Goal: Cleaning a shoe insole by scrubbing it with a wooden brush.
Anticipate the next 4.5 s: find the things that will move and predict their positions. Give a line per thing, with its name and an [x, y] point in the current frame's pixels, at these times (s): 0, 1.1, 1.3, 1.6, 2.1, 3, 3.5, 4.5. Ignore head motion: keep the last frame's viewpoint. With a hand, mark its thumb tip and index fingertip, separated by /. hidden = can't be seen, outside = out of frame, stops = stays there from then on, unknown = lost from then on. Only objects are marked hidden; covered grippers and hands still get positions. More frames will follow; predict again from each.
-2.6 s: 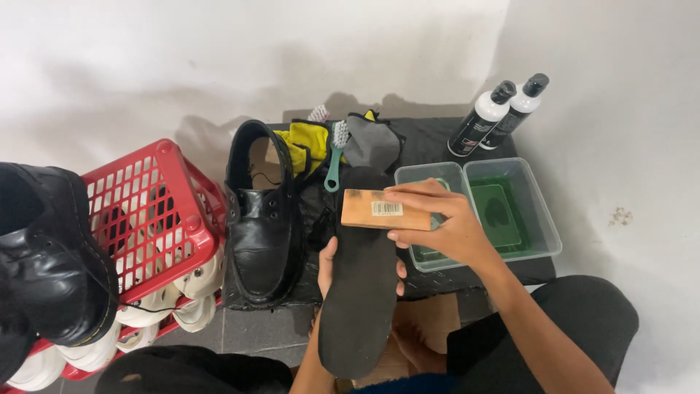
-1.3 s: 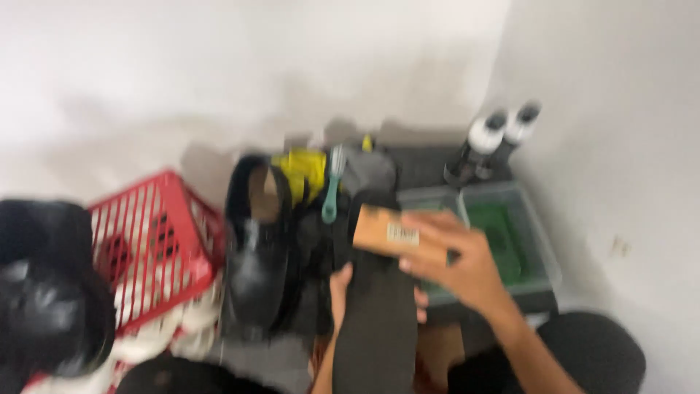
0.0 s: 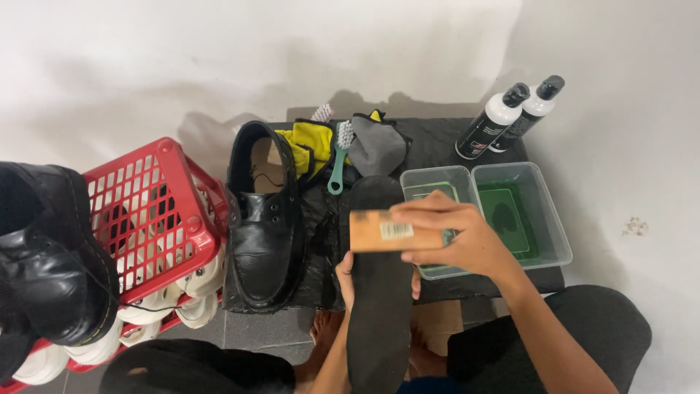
black shoe insole: [380, 287] [377, 286] [379, 288] [383, 289] [377, 289] [384, 277] [391, 286] [405, 261]
wooden brush with barcode sticker: [396, 231] [395, 215] [393, 235] [393, 241] [394, 223] [384, 230] [390, 235] [454, 206]
left hand: [329, 282]/[367, 271] [327, 305]/[362, 289] [329, 303]/[362, 287] [330, 305]/[363, 289] [372, 276]/[408, 255] [402, 294]/[392, 254] [419, 293]/[412, 254] [386, 234]/[397, 214]
right hand: [403, 257]/[396, 215] [399, 241]/[399, 202] [398, 258]/[391, 216] [397, 264]/[390, 222] [402, 249]/[396, 213] [393, 254]/[386, 218] [393, 262]/[394, 221] [445, 228]/[460, 191]

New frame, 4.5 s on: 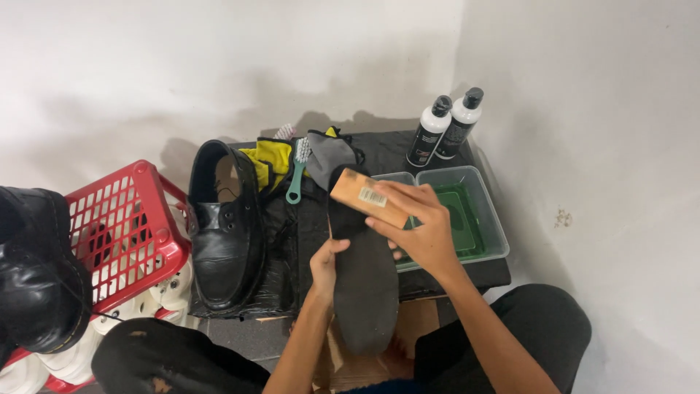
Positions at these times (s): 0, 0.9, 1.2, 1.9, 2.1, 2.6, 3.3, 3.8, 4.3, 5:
black shoe insole: [361, 260] [353, 274] [338, 280] [323, 284] [319, 287] [327, 286] [322, 285] [327, 284] [320, 291] [329, 287]
wooden brush with barcode sticker: [372, 199] [390, 188] [360, 189] [348, 202] [350, 217] [352, 208] [355, 210] [358, 197] [353, 203] [367, 207]
left hand: [340, 236]/[353, 218] [336, 229]/[391, 230] [315, 234]/[376, 232] [283, 246]/[355, 239] [282, 240]/[355, 238] [302, 239]/[370, 235] [289, 238]/[357, 232] [294, 242]/[355, 228] [289, 248]/[357, 239] [311, 233]/[362, 235]
right hand: [367, 220]/[374, 186] [393, 213]/[392, 177] [367, 217]/[361, 177] [354, 228]/[349, 191] [358, 244]/[347, 203] [357, 233]/[352, 193] [362, 232]/[354, 197] [360, 219]/[358, 184] [358, 226]/[353, 190] [374, 233]/[373, 187]

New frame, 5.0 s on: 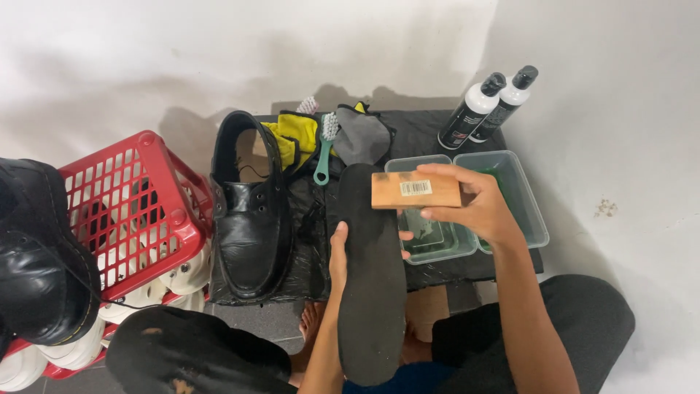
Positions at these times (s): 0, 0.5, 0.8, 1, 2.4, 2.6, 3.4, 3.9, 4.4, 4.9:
black shoe insole: [371, 274] [368, 262] [354, 268] [352, 263] [356, 257] [356, 257] [368, 264] [366, 260] [363, 249] [364, 250]
wooden brush with barcode sticker: [416, 190] [412, 185] [397, 208] [397, 195] [447, 164] [493, 169] [495, 181] [502, 170] [487, 147] [423, 203]
left hand: [354, 217]/[402, 219] [349, 217]/[343, 222] [326, 215]/[341, 215] [322, 214]/[335, 214] [329, 217]/[325, 221] [320, 227]/[324, 224] [328, 231]/[334, 223] [329, 225]/[343, 219] [324, 211]/[343, 212] [329, 218]/[340, 249]
right hand: [423, 218]/[424, 169] [421, 216]/[421, 168] [407, 231]/[403, 183] [405, 225]/[404, 178] [445, 192]/[459, 147] [492, 188]/[498, 159] [494, 199]/[499, 172] [502, 186]/[510, 159] [500, 158]/[498, 139] [432, 230]/[427, 181]

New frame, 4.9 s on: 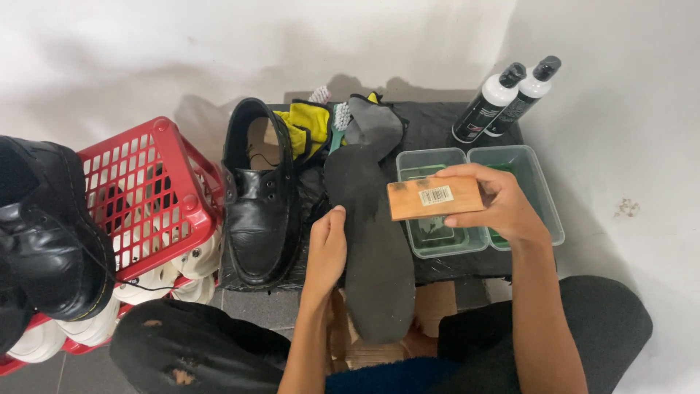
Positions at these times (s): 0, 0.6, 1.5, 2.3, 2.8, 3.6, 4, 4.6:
black shoe insole: [373, 244] [380, 254] stops
wooden brush with barcode sticker: [435, 198] [427, 207] [428, 190] [427, 195] [423, 205] [429, 206] [431, 185] [418, 210]
left hand: [338, 211]/[348, 243] [350, 217]/[360, 199] [360, 219]/[350, 223] [380, 208]/[371, 206] [359, 217]/[347, 218] [379, 206]/[366, 202] [359, 219]/[346, 218] [376, 205]/[362, 200]
right hand: [443, 226]/[440, 176] [439, 234]/[431, 184] [436, 220]/[435, 172] [438, 224]/[433, 176] [433, 232]/[425, 184] [441, 235]/[432, 187] [439, 217]/[436, 169] [433, 241]/[422, 194]

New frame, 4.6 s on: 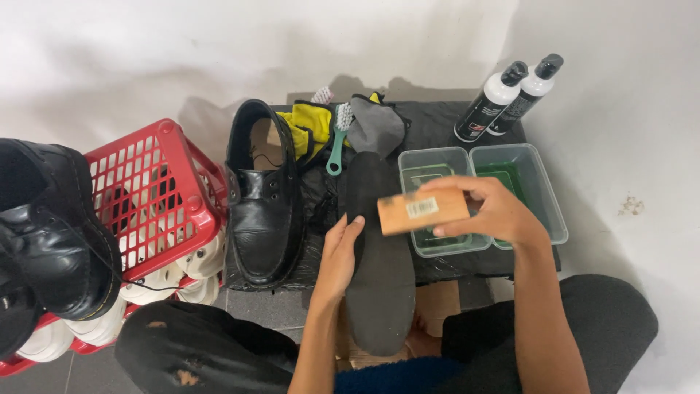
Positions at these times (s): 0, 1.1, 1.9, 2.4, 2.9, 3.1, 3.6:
black shoe insole: [382, 254] [386, 255] [387, 256] [390, 259] [392, 249] [396, 245] [405, 253]
wooden brush with barcode sticker: [422, 209] [418, 207] [414, 181] [416, 209] [416, 184] [418, 184] [432, 185]
left hand: [380, 205]/[366, 200] [363, 219]/[351, 220] [365, 217]/[355, 221] [370, 210]/[375, 191] [353, 214]/[373, 196] [353, 216]/[381, 201] [386, 206]/[434, 202]
right hand: [437, 241]/[426, 193] [428, 237]/[418, 185] [421, 212]/[423, 165] [426, 238]/[416, 190] [421, 216]/[424, 167] [423, 219]/[428, 170] [435, 217]/[444, 167]

